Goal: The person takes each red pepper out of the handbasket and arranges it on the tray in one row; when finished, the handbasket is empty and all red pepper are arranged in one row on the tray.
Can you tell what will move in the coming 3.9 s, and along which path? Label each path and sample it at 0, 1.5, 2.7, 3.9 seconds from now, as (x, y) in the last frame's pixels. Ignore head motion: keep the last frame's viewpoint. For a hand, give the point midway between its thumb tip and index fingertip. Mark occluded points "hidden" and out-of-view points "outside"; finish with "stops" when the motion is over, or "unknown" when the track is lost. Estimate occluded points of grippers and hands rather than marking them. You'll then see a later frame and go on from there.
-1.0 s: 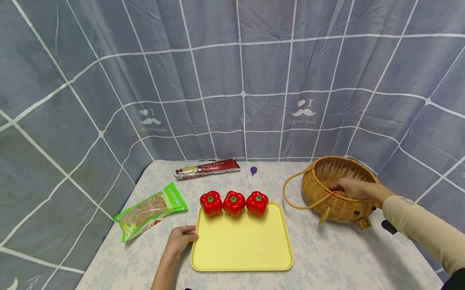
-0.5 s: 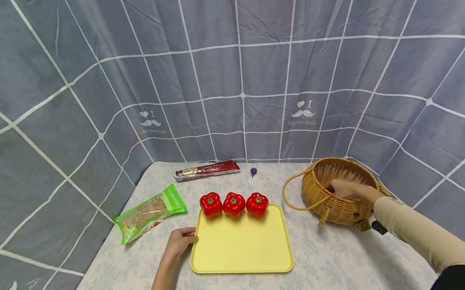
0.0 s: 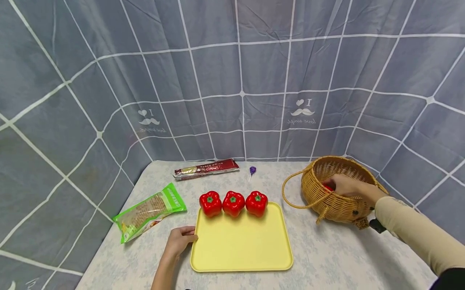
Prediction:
red bell pepper: (329, 188) (337, 164) (295, 185) hidden
right hand: (322, 193) (340, 162) (297, 182) unknown

